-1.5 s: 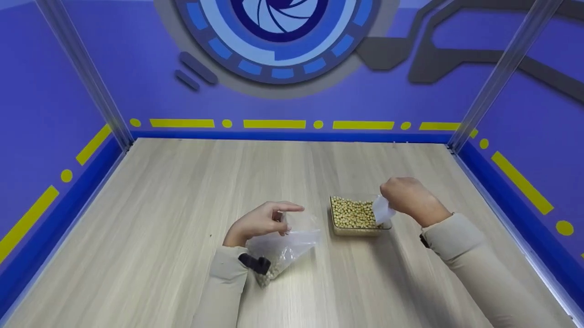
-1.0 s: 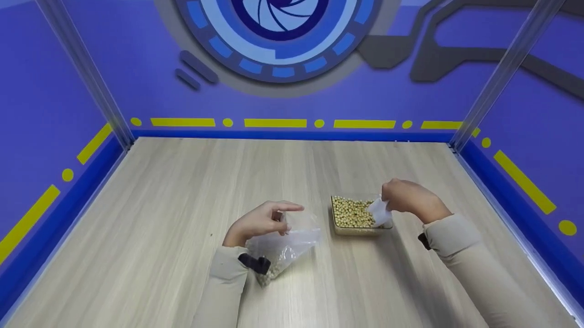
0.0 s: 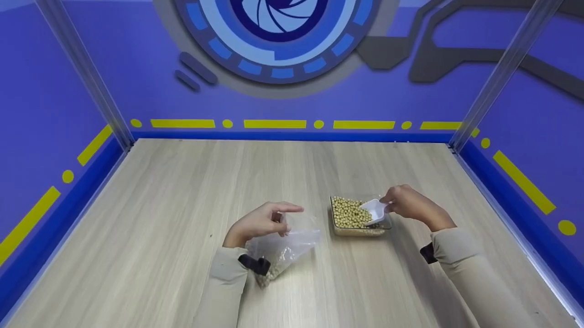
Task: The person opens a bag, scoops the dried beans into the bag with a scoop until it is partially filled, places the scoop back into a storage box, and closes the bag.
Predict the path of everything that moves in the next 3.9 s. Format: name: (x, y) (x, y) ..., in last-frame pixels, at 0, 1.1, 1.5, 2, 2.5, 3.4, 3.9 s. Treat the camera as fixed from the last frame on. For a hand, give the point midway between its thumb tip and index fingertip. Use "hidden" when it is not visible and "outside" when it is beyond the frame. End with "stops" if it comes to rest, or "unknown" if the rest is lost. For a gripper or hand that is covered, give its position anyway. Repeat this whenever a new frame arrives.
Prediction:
white plastic scoop: (374, 211) (368, 211) (366, 211) stops
right hand: (386, 210) (381, 211) (380, 211) (378, 217) (375, 217) (375, 212) (377, 211)

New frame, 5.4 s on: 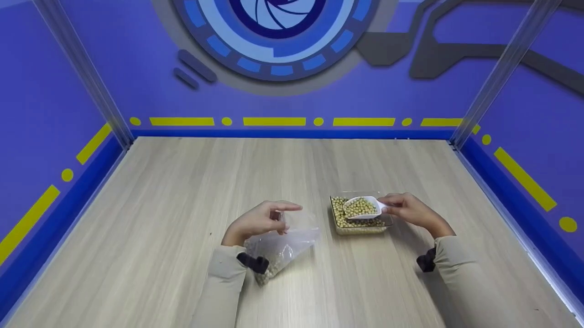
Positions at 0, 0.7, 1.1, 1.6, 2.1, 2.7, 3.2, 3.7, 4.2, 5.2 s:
white plastic scoop: (363, 208) (364, 206) (365, 206) (365, 204) (362, 202) (352, 205) (343, 206) (332, 209) (326, 211) (324, 213)
right hand: (380, 209) (381, 209) (381, 209) (381, 206) (379, 205) (369, 206) (361, 207) (351, 208) (345, 209) (343, 210)

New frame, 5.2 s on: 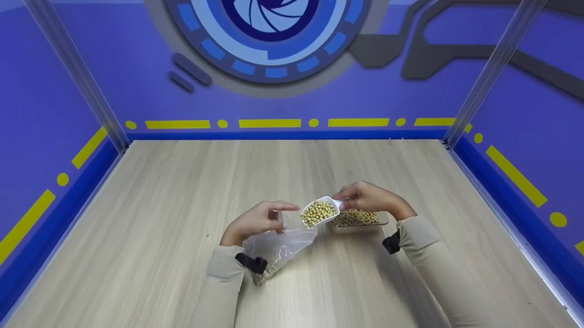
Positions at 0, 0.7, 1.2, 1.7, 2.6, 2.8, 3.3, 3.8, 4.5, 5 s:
white plastic scoop: (320, 212) (321, 212) (321, 213) (320, 213) (318, 213) (318, 213) (318, 213) (320, 212) (336, 206) (353, 201)
right hand: (339, 209) (338, 209) (339, 210) (337, 210) (335, 209) (335, 209) (336, 209) (338, 207) (354, 201) (369, 197)

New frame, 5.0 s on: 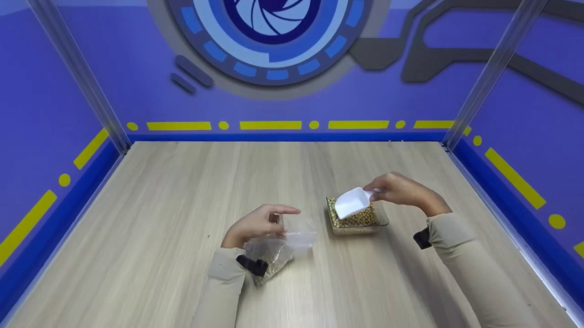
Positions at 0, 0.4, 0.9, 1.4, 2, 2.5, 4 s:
white plastic scoop: (353, 202) (365, 201) (372, 201) (374, 198) (371, 202) (368, 205) (363, 211)
right hand: (370, 199) (381, 197) (386, 198) (387, 194) (381, 197) (380, 201) (376, 209)

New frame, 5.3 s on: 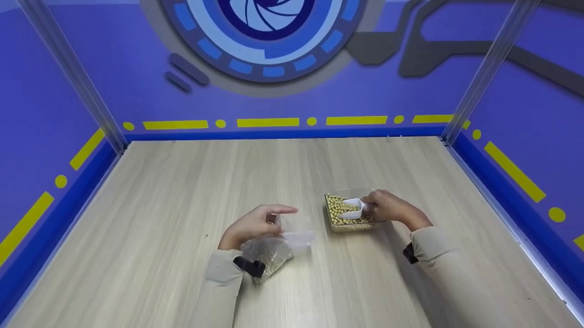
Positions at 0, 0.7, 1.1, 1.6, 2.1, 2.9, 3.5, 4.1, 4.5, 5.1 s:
white plastic scoop: (352, 209) (354, 207) (352, 206) (352, 208) (352, 206) (351, 206) (352, 204) (349, 201) (345, 198) (322, 210)
right hand: (369, 212) (367, 207) (367, 206) (369, 206) (369, 206) (369, 206) (369, 204) (366, 202) (362, 199) (341, 208)

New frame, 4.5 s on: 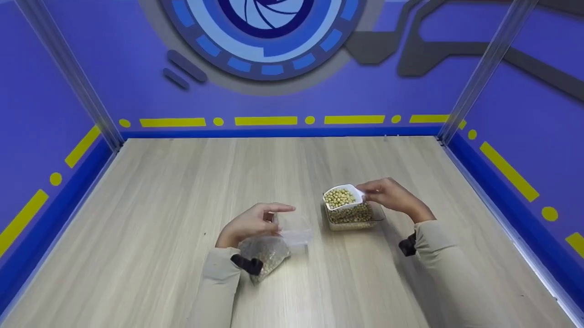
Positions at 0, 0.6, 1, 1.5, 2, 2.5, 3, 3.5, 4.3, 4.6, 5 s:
white plastic scoop: (343, 197) (320, 209) (316, 211) stops
right hand: (360, 198) (339, 207) (336, 207) stops

